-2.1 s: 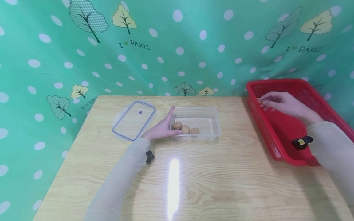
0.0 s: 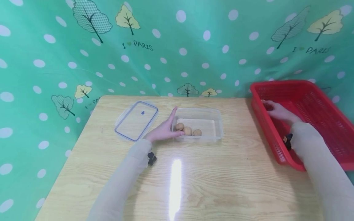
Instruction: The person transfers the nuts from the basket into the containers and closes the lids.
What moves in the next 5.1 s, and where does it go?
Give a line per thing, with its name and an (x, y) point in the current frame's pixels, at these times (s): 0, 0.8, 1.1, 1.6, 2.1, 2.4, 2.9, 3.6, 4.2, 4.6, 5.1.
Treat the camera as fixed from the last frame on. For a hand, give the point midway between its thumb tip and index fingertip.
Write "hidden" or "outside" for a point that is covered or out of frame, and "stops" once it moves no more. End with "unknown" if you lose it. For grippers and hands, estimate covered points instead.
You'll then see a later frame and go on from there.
light brown walnut: hidden hidden hidden (265, 102) (266, 99) (266, 98) (260, 97) (250, 97) (239, 101) (231, 107) (218, 115)
right hand: (260, 108) (258, 110) (261, 108) (265, 102) (268, 98) (269, 97) (262, 96) (252, 95) (240, 100) (231, 104) (217, 114)

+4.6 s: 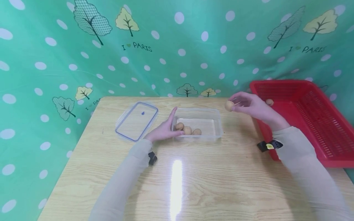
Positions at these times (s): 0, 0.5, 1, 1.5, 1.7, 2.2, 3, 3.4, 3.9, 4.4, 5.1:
light brown walnut: (230, 106) (217, 114) (209, 121) (200, 125) (197, 124) (193, 125) (194, 129) stops
right hand: (230, 104) (216, 113) (208, 121) (199, 124) (195, 125) (191, 126) (191, 130) (190, 130) (192, 124) (199, 122) (213, 120)

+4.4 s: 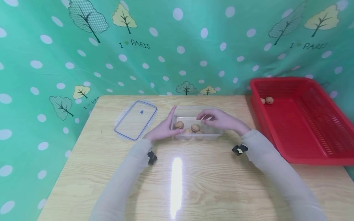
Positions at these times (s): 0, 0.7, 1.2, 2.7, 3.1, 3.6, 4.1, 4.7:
right hand: (198, 121) (213, 118) (224, 116) (262, 98) (265, 98) (264, 99) stops

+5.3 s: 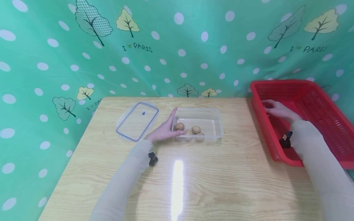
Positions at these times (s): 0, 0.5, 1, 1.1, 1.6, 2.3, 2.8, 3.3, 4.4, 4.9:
light brown walnut: hidden hidden (265, 106) (266, 106) (267, 100) (266, 97) (261, 95) (257, 94) (235, 100) (228, 105)

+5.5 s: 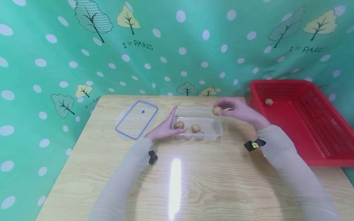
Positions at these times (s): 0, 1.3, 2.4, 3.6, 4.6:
light brown walnut: (217, 111) (189, 122) (189, 124) stops
right hand: (215, 110) (186, 122) (186, 122) (203, 116) (226, 108)

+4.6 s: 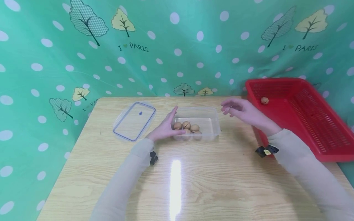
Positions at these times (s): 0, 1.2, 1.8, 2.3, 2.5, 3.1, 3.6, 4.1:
right hand: (222, 107) (252, 94) (259, 96) (263, 97) (263, 97) (264, 95) (264, 98) (260, 104)

